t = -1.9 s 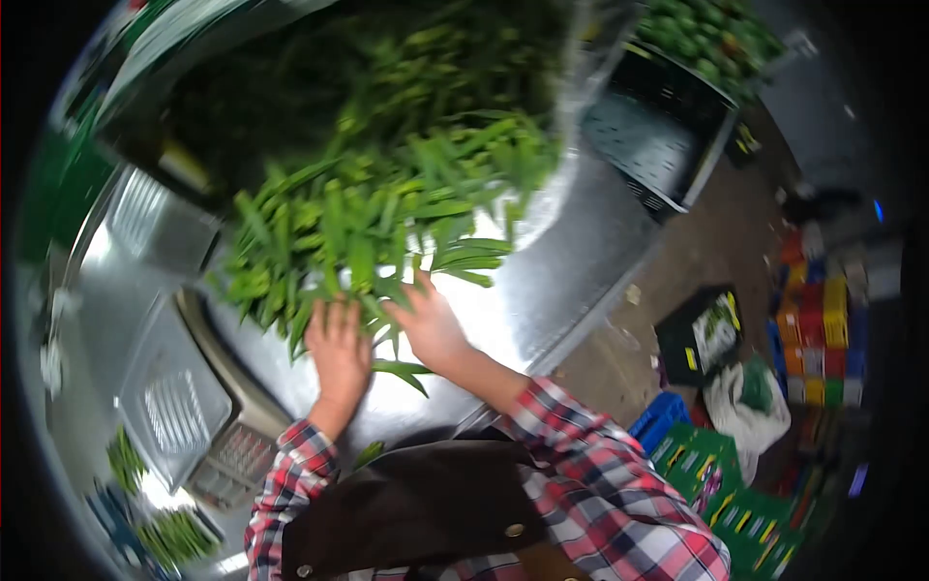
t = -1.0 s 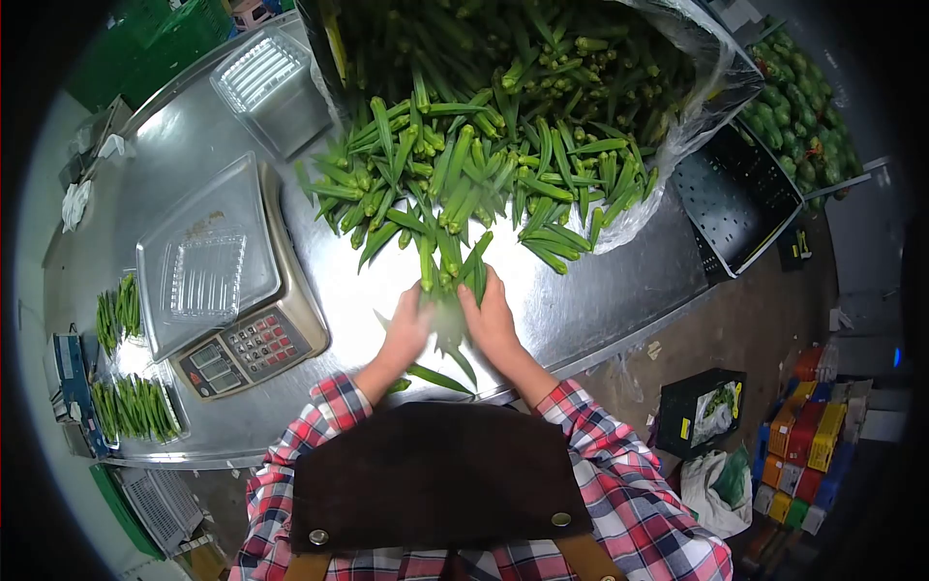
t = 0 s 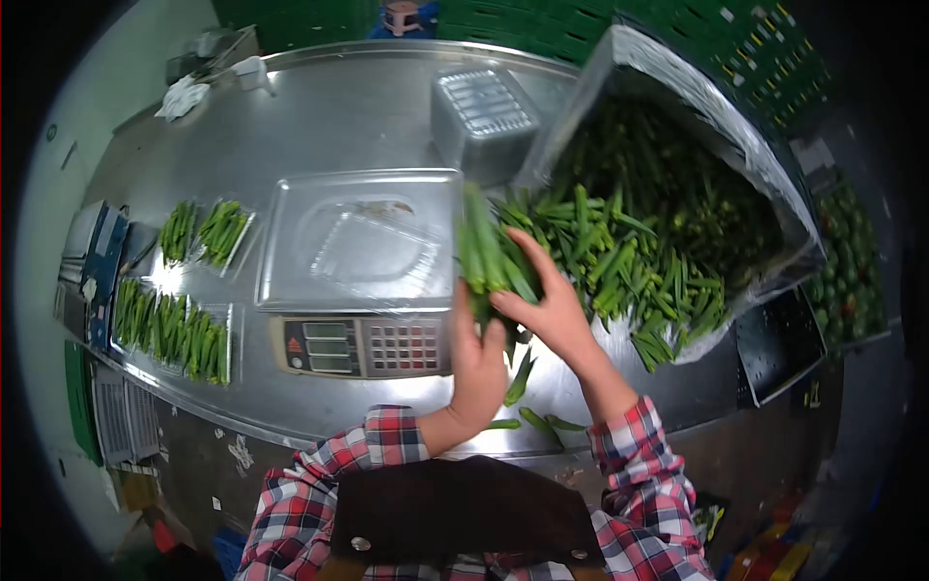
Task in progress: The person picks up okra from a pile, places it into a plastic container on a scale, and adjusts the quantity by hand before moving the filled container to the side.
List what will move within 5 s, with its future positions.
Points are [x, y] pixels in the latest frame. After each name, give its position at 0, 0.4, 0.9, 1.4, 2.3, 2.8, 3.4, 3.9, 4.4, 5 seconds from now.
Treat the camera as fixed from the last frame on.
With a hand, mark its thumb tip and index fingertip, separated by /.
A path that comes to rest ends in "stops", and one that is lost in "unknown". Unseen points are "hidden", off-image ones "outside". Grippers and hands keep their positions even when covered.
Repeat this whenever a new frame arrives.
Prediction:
clear plastic tray: [374, 254] [374, 254] [362, 246] [353, 240] [359, 245] [355, 242] [362, 243] [362, 243] [360, 244] [351, 244]
bunch of okra: [491, 259] [346, 248] [364, 255] [357, 246] [363, 248] [357, 245] [364, 244] [364, 244] [362, 245] [356, 245]
left hand: [496, 322]/[461, 278] [352, 279]/[361, 269] [325, 208]/[340, 200] [297, 225]/[299, 197] [325, 279]/[323, 240] [327, 265]/[321, 239] [312, 249]/[314, 236] [233, 270]/[236, 260] [324, 276]/[308, 235] [324, 283]/[306, 245]
right hand: [496, 299]/[514, 230] [352, 249]/[346, 214] [409, 238]/[418, 219] [469, 234]/[470, 213] [495, 368]/[502, 353] [392, 264]/[390, 246] [441, 231]/[443, 223] [478, 248]/[478, 238] [449, 248]/[455, 236] [421, 282]/[428, 261]

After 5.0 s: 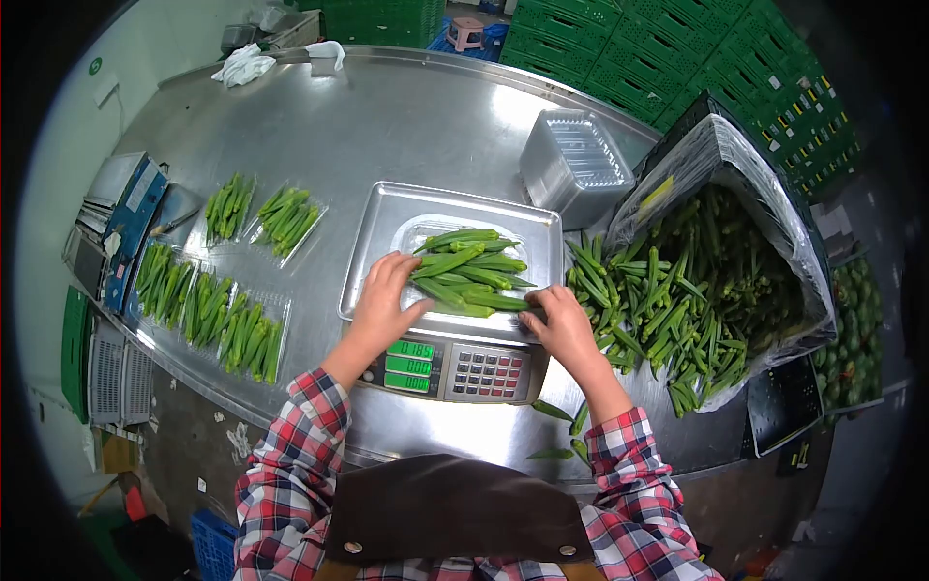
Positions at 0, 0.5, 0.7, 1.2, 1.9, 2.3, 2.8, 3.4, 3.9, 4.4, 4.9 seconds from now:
clear plastic tray: [462, 269] [463, 268] [463, 268] [466, 268] [374, 203] [316, 228] [309, 212] [265, 206] [279, 226] stops
bunch of okra: [467, 272] [466, 271] [467, 271] [467, 271] [366, 205] [313, 224] [308, 209] [263, 205] [278, 225] stops
clear plastic tray: hidden hidden hidden hidden hidden hidden hidden [582, 141] [582, 144] [575, 144] [467, 261]
clear tray filled with okra: [287, 221] [287, 221] [287, 221] [287, 221] [287, 221] [287, 221] [287, 221] [227, 208] stops
clear tray filled with okra: [228, 208] [228, 208] [228, 208] [228, 208] [228, 208] [228, 208] [228, 208] [196, 191] stops
left hand: [426, 303]/[416, 261] [414, 289]/[404, 259] [421, 285]/[418, 260] [415, 256]/[411, 234] [315, 242]/[328, 231] [292, 268]/[292, 257] [310, 251]/[294, 234] [265, 235]/[262, 224] [267, 272]/[249, 274] [292, 310]/[285, 296] [348, 274]/[351, 252]
right hand: [524, 318]/[532, 299] [541, 276]/[544, 274] [541, 287]/[541, 284] [527, 293]/[529, 291] [459, 183]/[458, 172] [430, 164]/[425, 158] [459, 157]/[453, 155] [581, 165]/[582, 157] [591, 195]/[589, 187] [595, 191]/[599, 185] [583, 316]/[567, 294]

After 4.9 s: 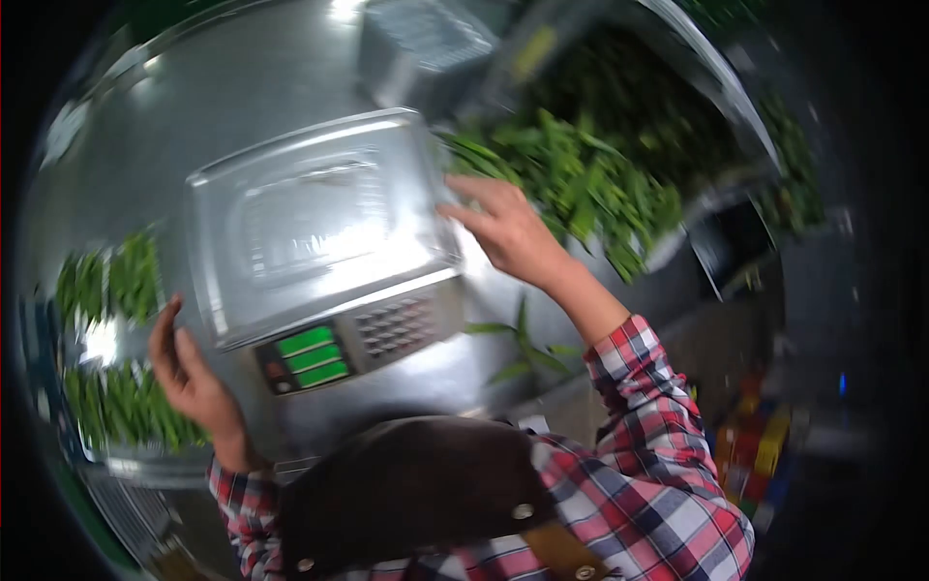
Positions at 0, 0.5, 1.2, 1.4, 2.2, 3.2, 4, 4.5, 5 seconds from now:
bunch of okra: hidden hidden hidden hidden [580, 199] [588, 244] [281, 221] [295, 227] [300, 216]
left hand: [185, 327]/[176, 299] [489, 362]/[499, 348] [506, 382]/[507, 364] [519, 351]/[514, 332] [567, 206]/[530, 183] [588, 290]/[546, 248] [304, 251]/[316, 227] [188, 257]/[195, 225] [264, 202]/[250, 189]
right hand: [479, 227]/[447, 210] [565, 349]/[567, 347] [603, 273]/[599, 270] [605, 226]/[604, 224] [589, 201]/[588, 202] [584, 266]/[579, 225] [311, 201]/[288, 174] [482, 241]/[481, 165] [344, 224]/[349, 198]

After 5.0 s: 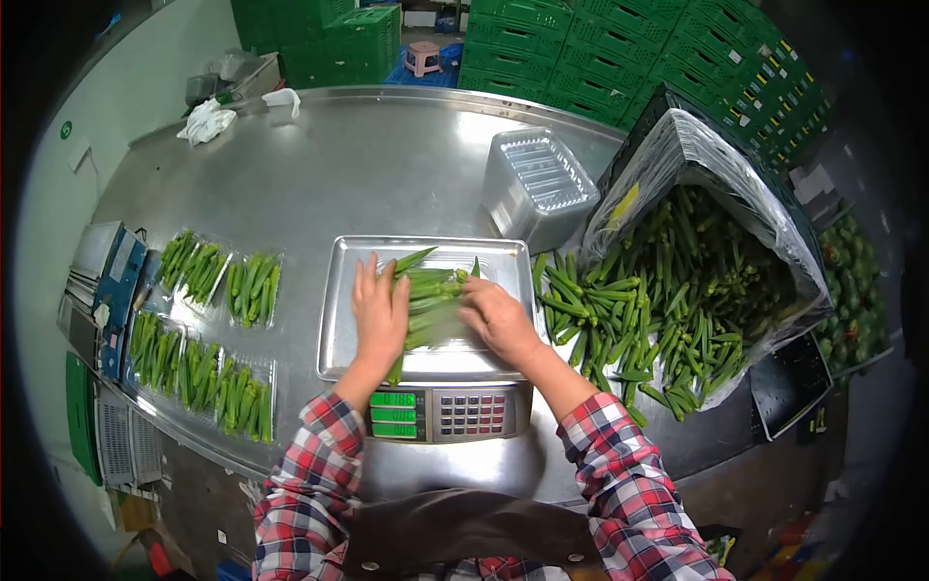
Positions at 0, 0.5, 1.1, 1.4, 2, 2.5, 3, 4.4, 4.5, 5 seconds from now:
left hand: [403, 282]/[392, 267] [375, 355]/[365, 333] [407, 309]/[404, 269] [419, 331]/[415, 285] [308, 290]/[301, 260] [365, 302]/[372, 276] [365, 305]/[378, 291] [322, 298]/[319, 288] [308, 303]/[306, 291] [362, 306]/[346, 304]
right hand: [458, 318]/[466, 301] [497, 312]/[478, 296] [479, 345]/[460, 328] [485, 349]/[478, 335] [568, 424]/[569, 410] [512, 306]/[496, 274] [489, 293]/[489, 274] [551, 309]/[550, 293] [545, 311]/[542, 293] [527, 314]/[527, 306]

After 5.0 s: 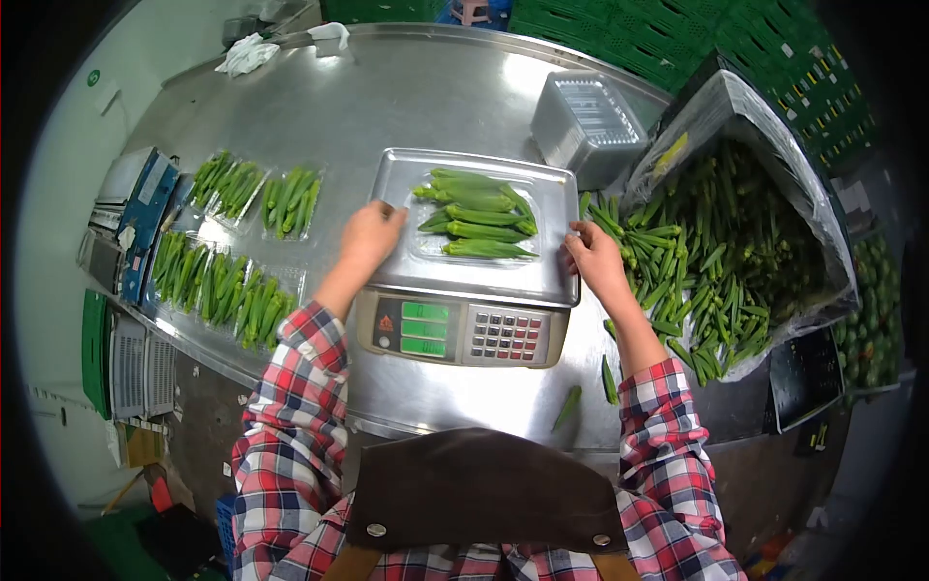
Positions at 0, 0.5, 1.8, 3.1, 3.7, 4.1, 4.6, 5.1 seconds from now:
clear plastic tray: [473, 216] [423, 198] hidden hidden hidden hidden hidden hidden
bunch of okra: [475, 214] [421, 195] hidden hidden hidden hidden hidden hidden
clear plastic tray: hidden [570, 97] [591, 97] [486, 239] stops
left hand: [406, 214]/[389, 213] [363, 220]/[355, 205] [196, 217]/[201, 222] [603, 375]/[608, 367] [633, 329]/[625, 315] [624, 332]/[621, 316] [634, 336]/[629, 326] [609, 306]/[605, 292]
right hand: [572, 240]/[571, 234] [498, 206]/[499, 203] [575, 113]/[581, 95] [677, 296]/[679, 287] [787, 377]/[787, 371] [667, 317]/[664, 316] [631, 305]/[635, 314] [670, 342]/[661, 340]

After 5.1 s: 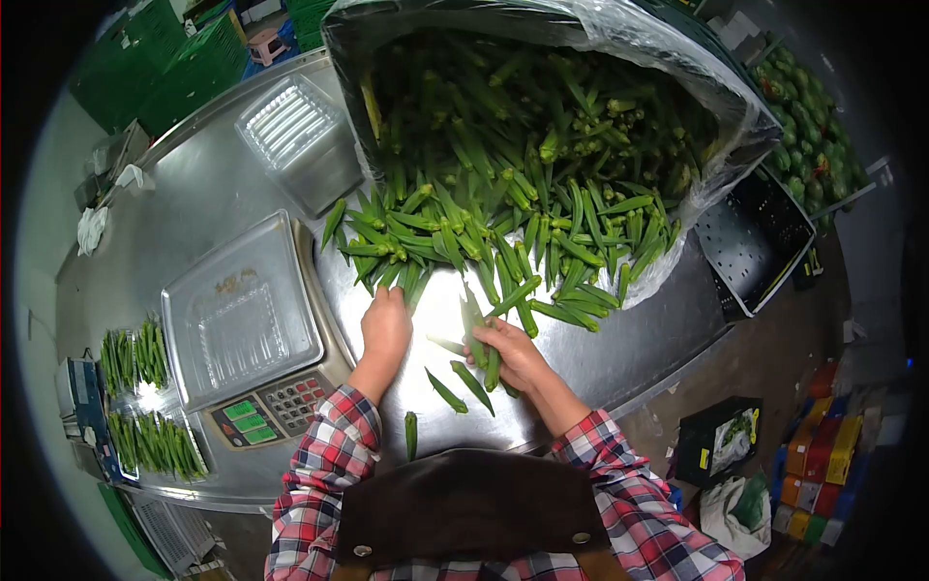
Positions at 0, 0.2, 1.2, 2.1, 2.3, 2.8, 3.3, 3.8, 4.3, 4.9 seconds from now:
small handful of okra: hidden hidden hidden [461, 389] [461, 389] [455, 389] [466, 400] [476, 396] [242, 309] [226, 361]
small handful of okra: hidden hidden [585, 308] [585, 308] [572, 309] [543, 330] [493, 346] [516, 354] [502, 361] [218, 338]
left hand: [408, 309]/[396, 298] [409, 302]/[403, 294] [486, 393]/[483, 380] [435, 452]/[403, 416] [446, 447]/[425, 401] [452, 382]/[458, 346] [470, 441]/[469, 385] [457, 413]/[470, 396] [229, 348]/[226, 307] [186, 357]/[182, 330]
right hand: [476, 328]/[470, 327] [473, 338]/[473, 329] [533, 344]/[512, 332] [649, 300]/[654, 279] [581, 326]/[591, 284] [563, 346]/[565, 322] [496, 378]/[501, 318] [521, 372]/[527, 338] [504, 389]/[512, 351] [227, 354]/[213, 318]

